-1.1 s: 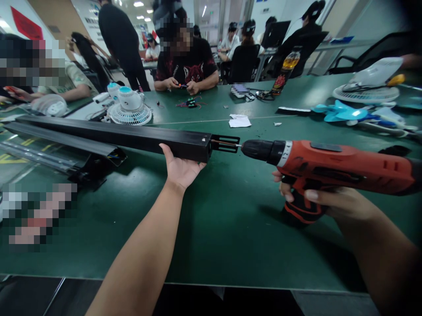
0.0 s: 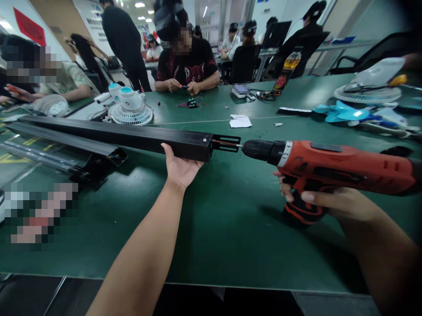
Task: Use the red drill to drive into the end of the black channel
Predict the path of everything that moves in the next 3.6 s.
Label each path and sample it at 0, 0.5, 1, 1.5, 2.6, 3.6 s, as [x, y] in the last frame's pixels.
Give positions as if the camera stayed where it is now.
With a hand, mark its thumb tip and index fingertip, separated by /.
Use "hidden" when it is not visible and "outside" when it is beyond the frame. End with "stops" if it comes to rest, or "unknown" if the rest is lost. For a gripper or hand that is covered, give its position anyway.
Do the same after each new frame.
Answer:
red cordless drill: [330, 168] [329, 168] [329, 169] [329, 168] [325, 167] [350, 164]
right hand: [301, 196]/[279, 173] [302, 197]/[280, 174] [302, 196]/[280, 174] [299, 197]/[282, 174] [295, 195]/[278, 173] [335, 176]/[311, 177]

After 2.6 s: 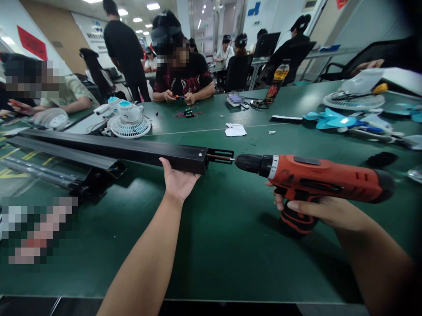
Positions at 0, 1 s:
red cordless drill: [313, 179] [333, 178]
right hand: [287, 206]/[270, 185] [320, 189]/[300, 189]

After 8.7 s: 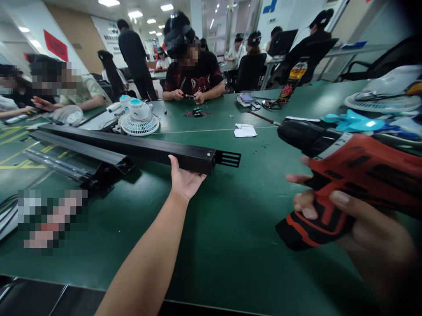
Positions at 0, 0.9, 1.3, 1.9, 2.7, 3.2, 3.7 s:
red cordless drill: [353, 169] [333, 175] [322, 180] [318, 180] [318, 180] [312, 178] [314, 179]
left hand: [168, 151]/[192, 149] [162, 152]/[182, 146] [156, 153]/[178, 145] [155, 153]/[179, 145] [157, 154]/[180, 146] [158, 153]/[180, 146] [162, 152]/[182, 147]
right hand: [334, 187]/[311, 170] [335, 196]/[291, 182] [324, 201]/[282, 191] [316, 199]/[287, 186] [309, 196]/[287, 182] [311, 191]/[279, 190] [306, 195]/[285, 183]

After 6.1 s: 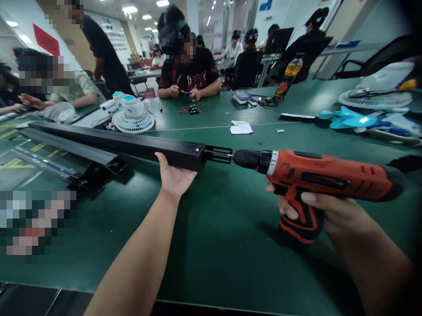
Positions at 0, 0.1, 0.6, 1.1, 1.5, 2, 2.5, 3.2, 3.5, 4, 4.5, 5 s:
left hand: [155, 149]/[181, 142] [154, 149]/[181, 141] [153, 150]/[180, 141] [153, 149]/[177, 142] [155, 149]/[178, 142] [155, 149]/[179, 141] [153, 148]/[181, 139] [153, 148]/[181, 139] [154, 148]/[182, 139] [153, 148]/[183, 139] [150, 149]/[182, 139] [151, 157]/[183, 139]
right hand: [303, 197]/[278, 182] [303, 200]/[279, 183] [299, 200]/[277, 187] [304, 198]/[280, 184] [305, 189]/[275, 186] [294, 204]/[276, 188] [293, 199]/[275, 186] [290, 199]/[274, 183] stops

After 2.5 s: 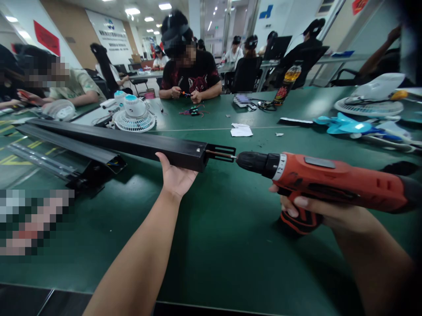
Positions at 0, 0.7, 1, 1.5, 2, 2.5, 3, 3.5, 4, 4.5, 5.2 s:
red cordless drill: [320, 181] [321, 180] [321, 179] [321, 180] [322, 180] [321, 179] [320, 179] [321, 179] [321, 182] [326, 185] [330, 182]
left hand: [155, 147]/[182, 139] [155, 147]/[183, 139] [156, 147]/[184, 140] [155, 147]/[185, 139] [152, 149]/[184, 139] [153, 156]/[185, 140] [157, 158]/[185, 140] [158, 157]/[180, 143] [158, 156]/[181, 140] [157, 156]/[182, 139] [152, 157]/[183, 140]
right hand: [296, 200]/[277, 187] [292, 200]/[276, 184] [291, 203]/[274, 183] [291, 202]/[275, 183] [291, 202]/[279, 191] [292, 203]/[281, 188] [291, 204]/[281, 189] [290, 204]/[281, 189] [291, 207]/[281, 191] [290, 208]/[278, 198] [296, 205]/[286, 191]

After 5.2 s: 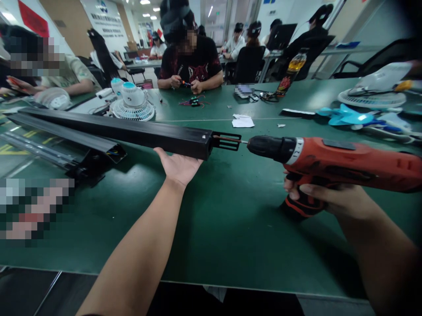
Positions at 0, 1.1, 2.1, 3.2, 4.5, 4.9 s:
left hand: [153, 146]/[184, 129] [153, 146]/[185, 129] [154, 146]/[186, 130] [155, 145]/[186, 129] [153, 144]/[185, 127] [159, 135]/[186, 126]
right hand: [300, 188]/[290, 176] [298, 187]/[289, 176] [299, 186]/[290, 181] [297, 188]/[282, 177] stops

